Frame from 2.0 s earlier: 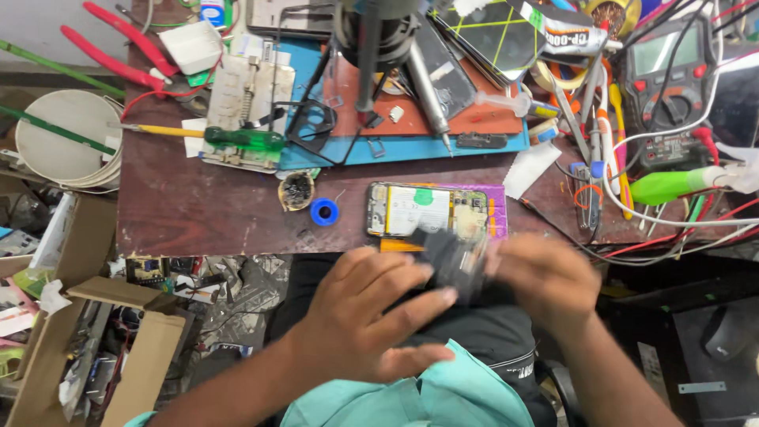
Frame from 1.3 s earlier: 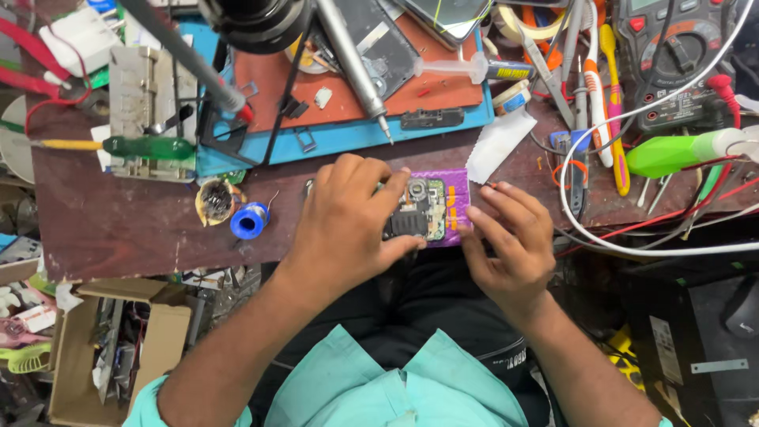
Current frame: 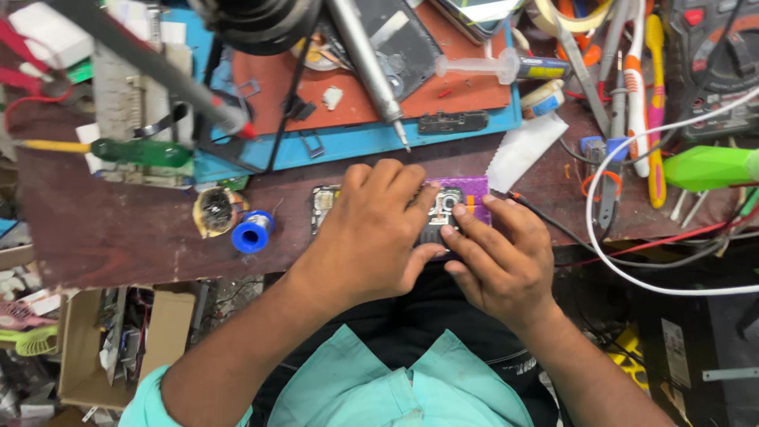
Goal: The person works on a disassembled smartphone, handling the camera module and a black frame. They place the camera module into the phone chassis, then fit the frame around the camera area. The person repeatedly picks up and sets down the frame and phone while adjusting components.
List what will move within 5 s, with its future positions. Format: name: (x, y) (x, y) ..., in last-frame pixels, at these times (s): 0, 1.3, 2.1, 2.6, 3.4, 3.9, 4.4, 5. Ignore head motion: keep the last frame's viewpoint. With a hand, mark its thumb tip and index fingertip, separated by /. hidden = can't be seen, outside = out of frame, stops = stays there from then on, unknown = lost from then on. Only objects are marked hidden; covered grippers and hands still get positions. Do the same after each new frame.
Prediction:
small broken frame strip: hidden hidden (405, 306) (404, 293) (402, 295) (414, 290) (471, 269) (427, 339)
left hand: (434, 261)/(433, 189) (247, 123)/(214, 105) (416, 335)/(408, 325) (412, 319)/(412, 311) (412, 318)/(412, 312) (403, 320)/(400, 310) (405, 355)/(397, 347) (415, 311)/(420, 308)
right hand: (443, 263)/(447, 228) (448, 247)/(455, 222) (417, 348)/(419, 301) (423, 333)/(416, 283) (428, 328)/(423, 280) (423, 315)/(425, 287) (494, 291)/(470, 240) (455, 368)/(438, 297)

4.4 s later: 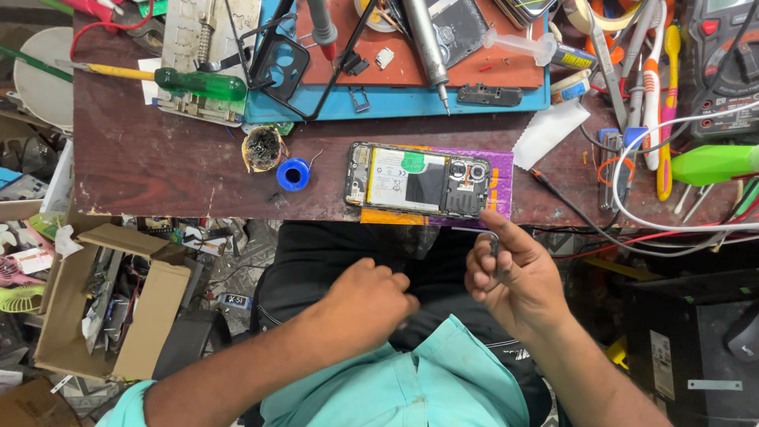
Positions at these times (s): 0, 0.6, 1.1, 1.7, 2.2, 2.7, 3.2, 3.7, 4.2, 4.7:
small broken frame strip: (486, 240) (439, 301) (432, 276) (444, 219) (463, 154) (471, 157) (471, 160) stops
left hand: (412, 324)/(405, 315) (431, 270)/(436, 269) (406, 276)/(420, 266) (444, 219)/(446, 178) (443, 188)/(448, 150) (440, 187)/(453, 145) (433, 193)/(460, 147) (436, 194)/(460, 148) (437, 192)/(457, 146) (449, 197)/(455, 147)
right hand: (508, 259)/(487, 214) (463, 332)/(452, 265) (434, 327)/(449, 275) (478, 237)/(499, 187) (477, 207)/(481, 158) (487, 208)/(485, 162) (485, 208)/(486, 161) (485, 210)/(490, 164) (480, 205)/(490, 159) (488, 191)/(485, 161)

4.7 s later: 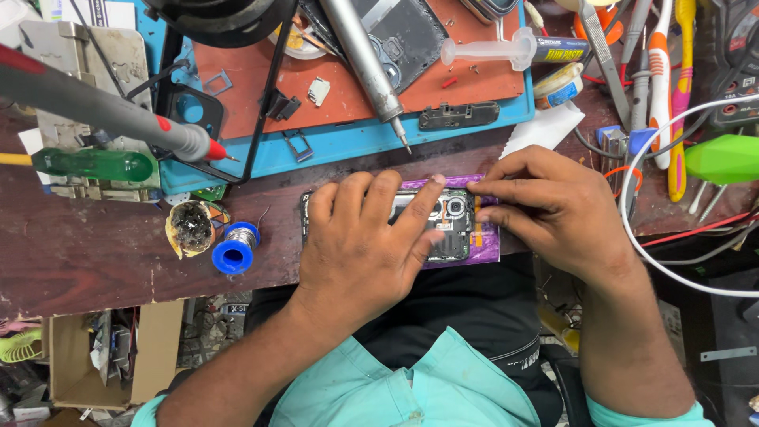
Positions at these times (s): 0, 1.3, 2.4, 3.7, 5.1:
left hand: (436, 237)/(436, 181) (447, 241)/(437, 186) (442, 238)/(437, 186) (446, 237)/(436, 189) (441, 237)/(415, 187)

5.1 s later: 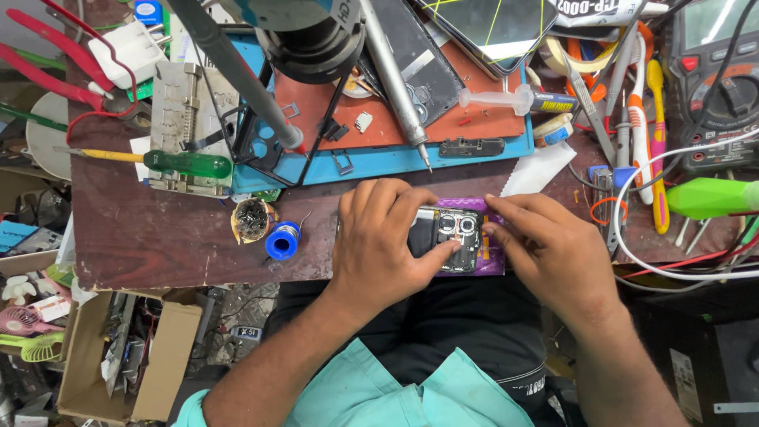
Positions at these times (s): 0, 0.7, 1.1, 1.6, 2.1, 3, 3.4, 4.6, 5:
small broken frame strip: (479, 212) (480, 212) (482, 216) (524, 314) (508, 387) hidden hidden (607, 217) (498, 268)
thin black phone frame: (229, 95) (229, 95) (229, 95) (229, 95) (229, 95) (229, 95) (229, 95) (237, 73) (257, 264)
left hand: (452, 247)/(433, 201) (452, 249)/(426, 222) (449, 251)/(424, 223) (471, 368)/(455, 308) (498, 411)/(483, 408) (428, 347)/(406, 338) (447, 296)/(452, 290) (254, 110)/(239, 111) (299, 307)/(285, 303)
right hand: (489, 231)/(488, 199) (491, 218)/(494, 200) (484, 219)/(485, 211) (548, 317)/(552, 304) (529, 374)/(539, 375) (527, 269)/(532, 262) (535, 288)/(549, 247) (620, 235)/(606, 224) (528, 254)/(514, 231)

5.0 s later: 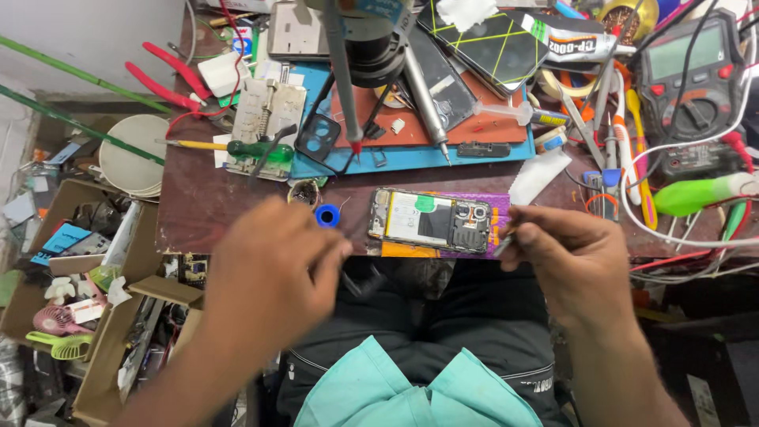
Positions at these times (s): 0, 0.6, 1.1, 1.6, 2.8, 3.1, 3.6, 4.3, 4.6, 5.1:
small broken frame strip: (506, 243) (434, 266) stops
thin black phone frame: (314, 213) (331, 253) stops
left hand: (342, 252)/(332, 248) (364, 296)/(355, 281) (365, 297)/(354, 283) (365, 295)/(354, 283) stops
right hand: (531, 229)/(519, 212) (446, 280)/(437, 263) (444, 281)/(437, 264) (443, 282)/(437, 267) stops

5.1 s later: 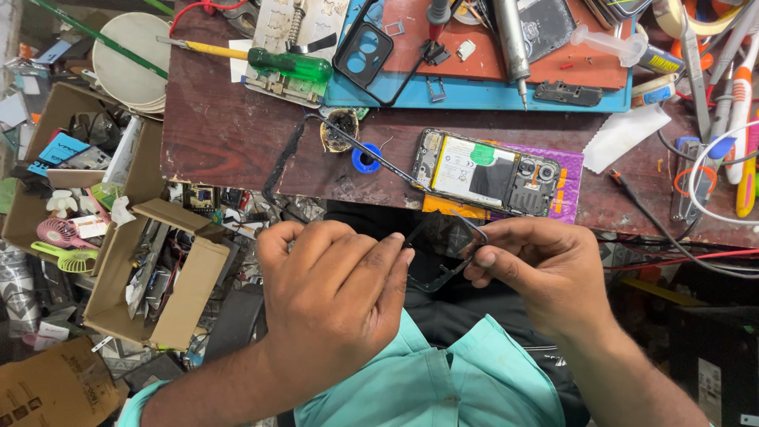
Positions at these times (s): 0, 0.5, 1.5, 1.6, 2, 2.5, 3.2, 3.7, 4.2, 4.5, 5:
disassembled smartphone chassis: (486, 173) (486, 173) (486, 173) (486, 173) (484, 173) (484, 175) (505, 177) (507, 179) (491, 183) stops
small broken frame strip: (478, 230) (639, 126) (610, 128) stops
thin black phone frame: (370, 202) (382, 219) (453, 211) (469, 190) (479, 178) (480, 178) (503, 180) (503, 183) (487, 189) stops
left hand: (407, 257)/(396, 240) (430, 280)/(423, 265) (502, 255)/(492, 235) (509, 250)/(502, 218) (425, 217)/(415, 186) (416, 187)/(404, 170) (439, 197)/(426, 192) (520, 230)/(514, 133) (496, 228)/(491, 148) (506, 228)/(497, 148) (505, 228)/(495, 149)
right hand: (487, 254)/(483, 235) (632, 150)/(650, 134) (509, 284)/(522, 261) (517, 264)/(534, 241) (520, 232)/(529, 207) (521, 230)/(534, 211) (557, 214)/(569, 192) (557, 216)/(575, 193) (535, 231)/(551, 211) (546, 226)/(546, 216) (520, 228)/(545, 220)

